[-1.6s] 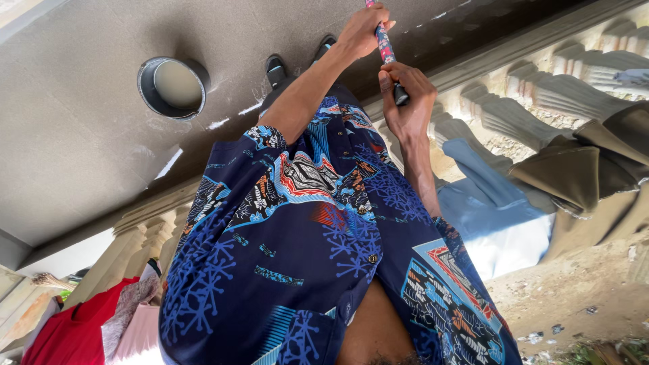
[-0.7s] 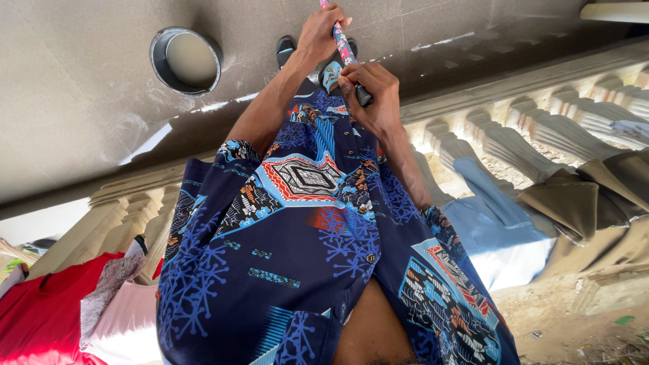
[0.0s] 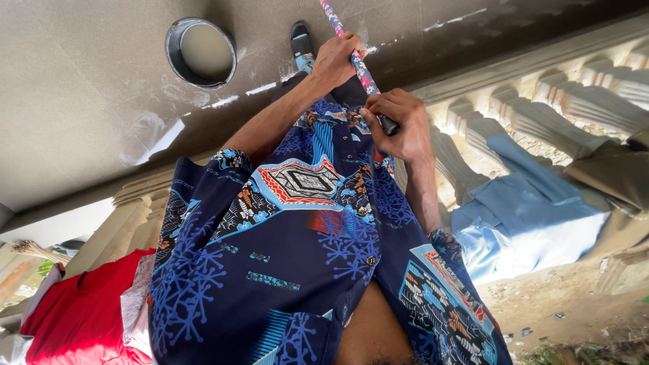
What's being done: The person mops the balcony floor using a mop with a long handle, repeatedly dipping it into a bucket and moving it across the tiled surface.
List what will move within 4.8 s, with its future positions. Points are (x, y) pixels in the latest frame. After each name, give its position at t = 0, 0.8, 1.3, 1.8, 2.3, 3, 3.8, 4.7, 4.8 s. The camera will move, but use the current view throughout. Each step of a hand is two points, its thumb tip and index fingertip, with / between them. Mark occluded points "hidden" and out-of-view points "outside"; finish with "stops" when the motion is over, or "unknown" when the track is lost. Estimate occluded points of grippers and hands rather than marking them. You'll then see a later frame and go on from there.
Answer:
mop with floral handle: (342, 34) (339, 61) (326, 48) (337, 43) (326, 27) (344, 54) (347, 54) (352, 52) (350, 45)
left hand: (366, 52)/(354, 52) (371, 86)/(357, 87) (353, 63)/(341, 67) (347, 36)/(339, 38) (333, 15)/(325, 14) (374, 82)/(360, 78) (375, 79)/(361, 72) (370, 74)/(360, 72) (368, 66)/(360, 63)
right hand: (366, 113)/(371, 115) (366, 126)/(372, 130) (345, 113)/(351, 113) (340, 101)/(347, 98) (330, 79)/(334, 76) (381, 116)/(379, 111) (376, 138)/(377, 121) (385, 138)/(376, 128) (383, 136)/(374, 124)

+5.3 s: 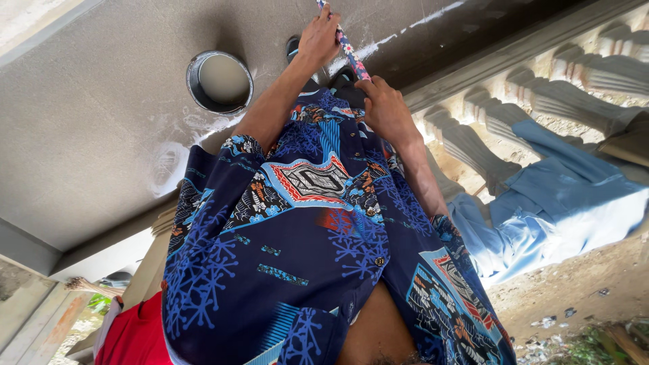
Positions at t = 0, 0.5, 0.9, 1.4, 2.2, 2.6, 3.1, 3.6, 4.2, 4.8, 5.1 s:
mop with floral handle: (343, 39) (342, 26) (339, 19) (356, 10) (323, 25) (318, 27) (344, 20) (351, 7) (306, 31) (325, 25) (343, 19)
left hand: (337, 39)/(337, 16) (353, 31)/(346, 29) (353, 26)/(348, 25) (367, 15)/(359, 14) (336, 28)/(331, 31) (330, 31)/(328, 32) (360, 28)/(358, 35) (369, 23)/(358, 3) (325, 36)/(326, 30) (346, 52)/(338, 20) (362, 42)/(358, 15)
right hand: (367, 100)/(359, 85) (369, 87)/(372, 66) (371, 82)/(372, 59) (379, 72)/(390, 53) (355, 88)/(358, 63) (351, 82)/(345, 59) (385, 80)/(377, 59) (388, 86)/(388, 57) (347, 92)/(344, 65) (371, 83)/(364, 64) (384, 80)/(382, 58)

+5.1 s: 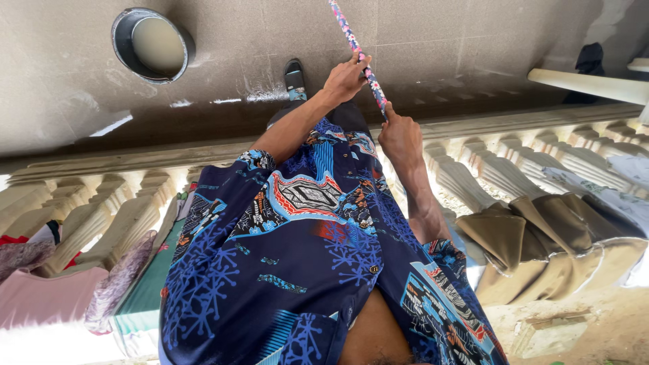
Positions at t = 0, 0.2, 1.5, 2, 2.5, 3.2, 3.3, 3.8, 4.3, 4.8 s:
mop with floral handle: (360, 56) (369, 54) (300, 61) (295, 81) (313, 68) (331, 58) (330, 64) (309, 88) (318, 79) (352, 63)
left hand: (366, 80)/(369, 56) (373, 78)/(377, 55) (314, 79)/(309, 56) (323, 104)/(319, 89) (337, 93)/(338, 76) (333, 64)/(336, 42) (334, 72)/(337, 53) (346, 110)/(344, 98) (343, 101)/(346, 88) (351, 59)/(356, 46)
right hand: (385, 122)/(388, 102) (389, 123)/(394, 101) (345, 120)/(331, 100) (351, 153)/(337, 123) (357, 147)/(354, 115) (363, 119)/(357, 98) (368, 126)/(359, 102) (384, 155)/(368, 132) (373, 148)/(370, 130) (375, 116)/(377, 101)

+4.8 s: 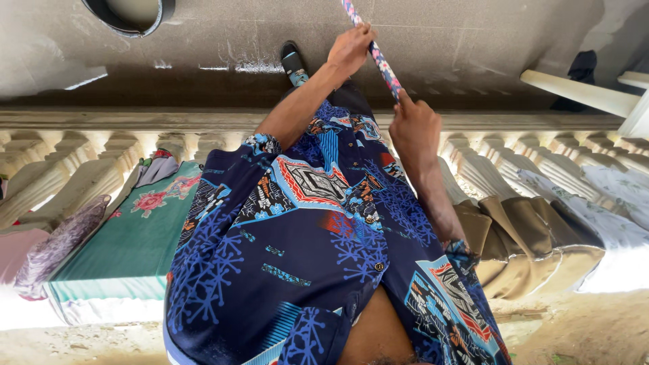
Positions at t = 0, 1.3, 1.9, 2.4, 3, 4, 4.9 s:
mop with floral handle: (373, 48) (380, 68) (374, 47) (366, 29) (356, 55) (378, 41) (375, 61)
left hand: (368, 44)/(374, 31) (385, 91)/(388, 82) (368, 43)/(372, 22) (361, 21)/(360, 1) (367, 79)/(369, 65) (376, 46)/(377, 25) (382, 75)/(378, 67)
right hand: (396, 106)/(400, 90) (417, 149)/(420, 131) (380, 106)/(386, 91) (376, 66)/(382, 73) (384, 112)/(386, 109) (389, 87)/(392, 90) (390, 128)/(393, 128)

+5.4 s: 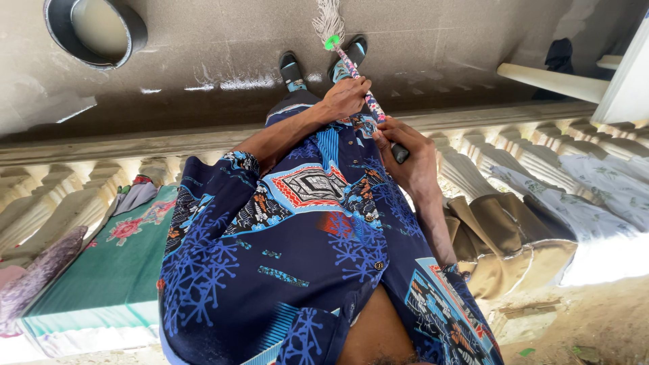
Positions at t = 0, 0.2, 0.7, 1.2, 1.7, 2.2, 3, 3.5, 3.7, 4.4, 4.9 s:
mop with floral handle: (355, 74) (357, 64) (362, 31) (368, 10) (372, 13) (335, 11) (315, 15) (359, 26) (360, 28) (313, 42) (329, 46)
left hand: (363, 99)/(367, 86) (362, 90)/(367, 75) (359, 34)/(360, 16) (363, 4)/outside (366, 4)/outside (328, 7)/outside (311, 16)/outside (355, 29)/(358, 9) (356, 30)/(360, 13) (308, 46)/(310, 31) (321, 48)/(326, 27)
right hand: (376, 135)/(378, 134) (373, 134)/(377, 131) (366, 88)/(370, 82) (381, 59)/(386, 53) (388, 61)/(390, 59) (352, 64)/(355, 64) (333, 58)/(334, 61) (374, 71)/(376, 78) (373, 73)/(375, 79) (333, 90)/(341, 97) (346, 90)/(347, 93)

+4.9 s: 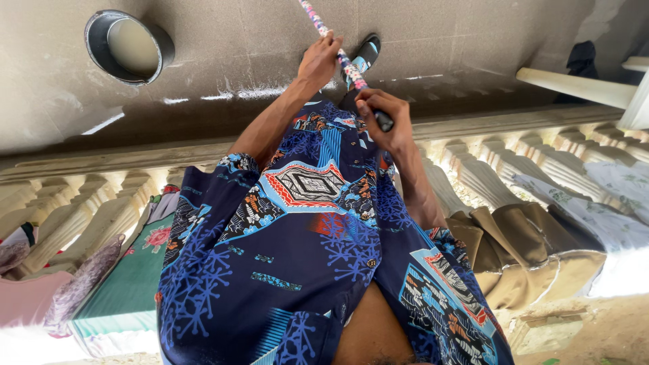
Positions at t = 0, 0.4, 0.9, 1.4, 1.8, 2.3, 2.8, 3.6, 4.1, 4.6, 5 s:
mop with floral handle: (342, 58) (374, 63) (377, 74) (358, 69) (348, 53) (344, 47) (353, 52) (358, 58) (351, 52) (359, 67) (358, 67)
left hand: (334, 58)/(339, 37) (365, 63)/(374, 49) (378, 99)/(383, 91) (363, 96)/(369, 83) (352, 79)/(361, 64) (341, 46)/(347, 31) (359, 78)/(361, 70) (360, 85)/(370, 73) (348, 46)/(354, 31) (357, 74)/(362, 62) (362, 93)/(368, 81)
right hand: (359, 104)/(361, 107) (377, 112)/(380, 115) (392, 131)/(393, 129) (377, 134)/(377, 134) (366, 119)/(370, 120) (349, 93)/(352, 90) (372, 123)/(375, 121) (371, 132)/(374, 130) (354, 103)/(358, 99) (368, 119)/(371, 116) (374, 137)/(379, 135)

